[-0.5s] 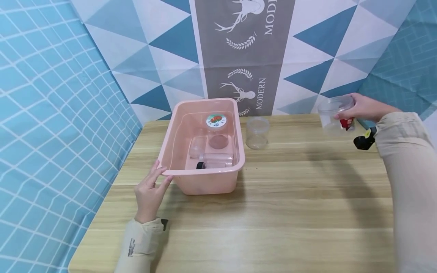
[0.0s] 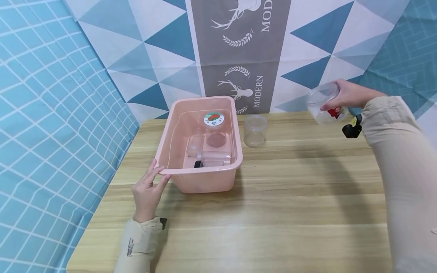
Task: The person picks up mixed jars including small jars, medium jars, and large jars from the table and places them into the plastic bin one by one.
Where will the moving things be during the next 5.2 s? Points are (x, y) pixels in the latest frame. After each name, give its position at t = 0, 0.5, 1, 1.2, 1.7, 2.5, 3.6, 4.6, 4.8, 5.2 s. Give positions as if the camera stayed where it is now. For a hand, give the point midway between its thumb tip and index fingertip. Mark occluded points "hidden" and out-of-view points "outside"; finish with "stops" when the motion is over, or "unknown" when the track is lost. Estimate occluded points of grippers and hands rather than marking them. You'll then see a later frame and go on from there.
clear plastic jar with red label: (327, 104) (301, 107) (286, 109) (275, 106) (249, 112) (211, 122) (191, 142) stops
right hand: (321, 95) (296, 102) (277, 106) (268, 105) (240, 112) (199, 123) (194, 112) (259, 117) (258, 123) (256, 127)

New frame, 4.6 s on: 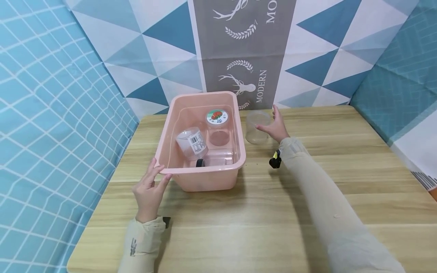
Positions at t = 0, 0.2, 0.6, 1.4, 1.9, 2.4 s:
plain clear plastic jar: (258, 127) (257, 128) (257, 128) (261, 131) (267, 120) (268, 97)
right hand: (263, 114) (261, 120) (259, 124) (262, 124) (269, 113) (267, 91)

